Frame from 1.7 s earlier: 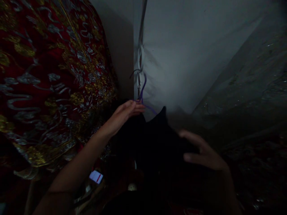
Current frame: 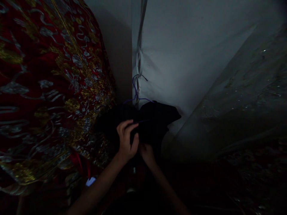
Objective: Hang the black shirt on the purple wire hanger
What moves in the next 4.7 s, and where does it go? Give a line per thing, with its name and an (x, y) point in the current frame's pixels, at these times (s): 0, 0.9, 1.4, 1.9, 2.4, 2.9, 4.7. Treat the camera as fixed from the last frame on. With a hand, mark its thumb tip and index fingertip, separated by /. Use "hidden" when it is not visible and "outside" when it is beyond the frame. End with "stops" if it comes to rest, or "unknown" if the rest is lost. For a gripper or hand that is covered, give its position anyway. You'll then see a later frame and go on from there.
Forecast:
black shirt: (141, 130) (130, 133) (134, 138) (129, 135) (137, 171) (135, 156) (145, 136)
left hand: (137, 132)/(137, 123) (136, 146)/(138, 143) (135, 117)/(137, 118) unknown
right hand: (139, 142)/(139, 150) (138, 117)/(135, 124) (138, 118)/(136, 126) (135, 143)/(136, 151) (133, 151)/(130, 149) (135, 118)/(132, 115) (178, 110)/(169, 110)

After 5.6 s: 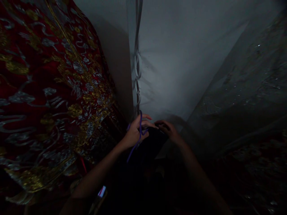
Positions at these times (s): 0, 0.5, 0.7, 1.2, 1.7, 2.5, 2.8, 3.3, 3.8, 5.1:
black shirt: (146, 152) (144, 137) (140, 136) (135, 134) (135, 135) (139, 131) (140, 128) (140, 128) (137, 131) (143, 143)
purple wire hanger: (139, 131) (154, 93) (140, 96) (143, 98) stops
left hand: (154, 130)/(150, 119) (111, 129)/(120, 128) (116, 138)/(113, 136) (124, 143)/(122, 141) (130, 158)/(127, 152) (139, 152)/(141, 153) (143, 150)/(143, 151) (135, 134)/(136, 128) (132, 113)/(133, 113) unknown
right hand: (157, 126)/(155, 125) (189, 108)/(185, 110) (180, 107)/(178, 108) (137, 138)/(138, 143) (135, 147)/(138, 158) (142, 147)/(143, 161) (144, 130)/(146, 141) (142, 112)/(143, 125) (139, 126)/(140, 134) (145, 145)/(146, 145)

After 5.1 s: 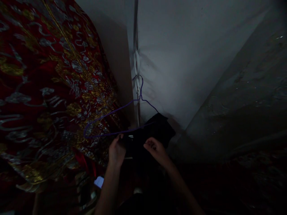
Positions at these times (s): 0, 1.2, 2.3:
black shirt: (141, 143) (134, 153) (149, 142)
right hand: (144, 146)/(145, 145) (151, 124)/(153, 131) (188, 111)/(178, 113)

